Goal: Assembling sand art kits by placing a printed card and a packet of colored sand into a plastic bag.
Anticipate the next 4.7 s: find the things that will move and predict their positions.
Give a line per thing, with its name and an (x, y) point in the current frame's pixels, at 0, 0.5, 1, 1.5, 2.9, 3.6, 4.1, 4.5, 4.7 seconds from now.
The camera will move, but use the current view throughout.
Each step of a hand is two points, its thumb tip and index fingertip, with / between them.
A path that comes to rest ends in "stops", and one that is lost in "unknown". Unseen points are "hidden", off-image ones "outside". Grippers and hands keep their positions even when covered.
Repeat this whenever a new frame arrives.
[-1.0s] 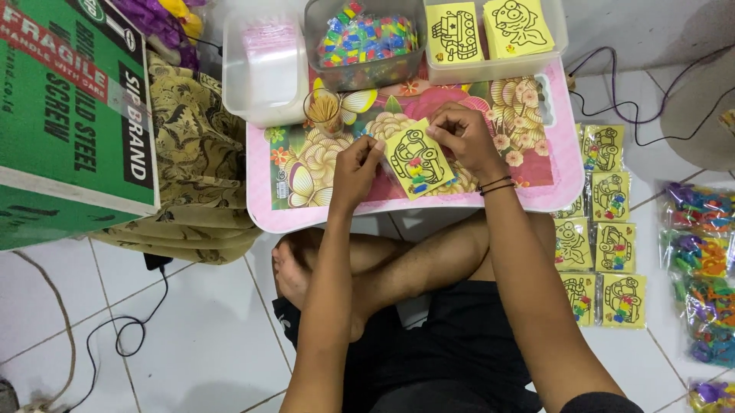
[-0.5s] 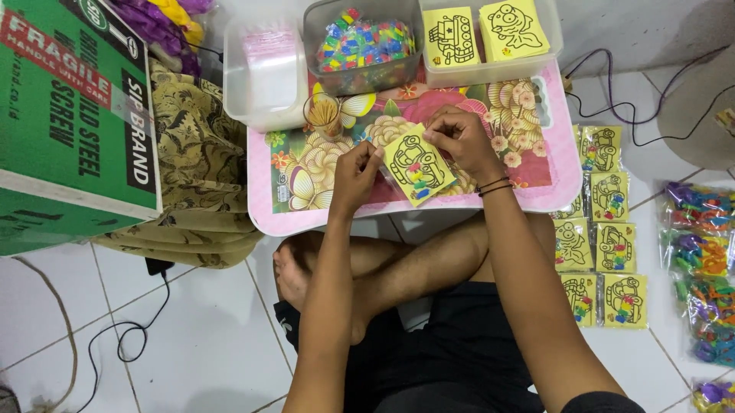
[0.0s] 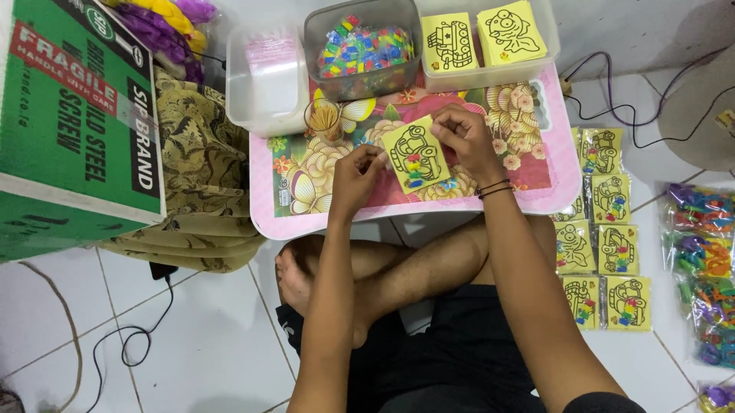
bagged yellow car card with sand packet: (416, 155) (416, 150) (478, 136) (645, 192) (581, 252) (573, 254) stops
left hand: (386, 156)/(388, 158) (386, 154)/(389, 158) (387, 156)/(391, 163) (389, 160)/(391, 164) (374, 163)/(377, 170) (381, 164)/(384, 171) stops
right hand: (429, 127)/(432, 132) (431, 129)/(430, 123) (498, 122)/(501, 117) (664, 184)/(669, 174) (590, 254)/(589, 234) (556, 251)/(568, 231) stops

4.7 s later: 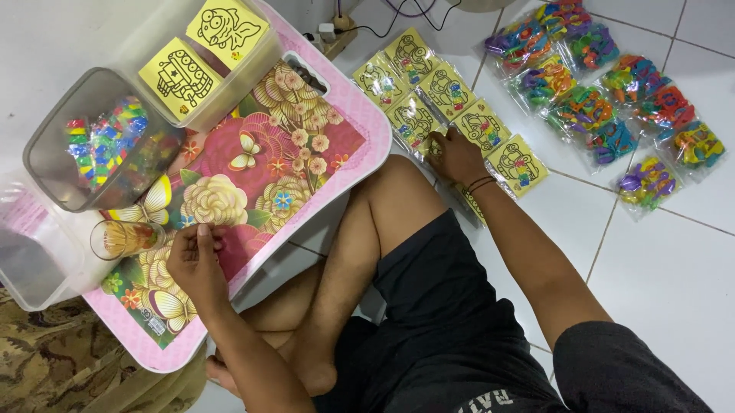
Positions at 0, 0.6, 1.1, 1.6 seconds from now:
left hand: (202, 224)/(212, 227) (207, 222)/(212, 220) (206, 217)/(215, 216) (210, 218)/(219, 214)
right hand: (429, 156)/(433, 137) (428, 85)/(419, 65) (232, 98)/(198, 79) (41, 207)/(0, 202)

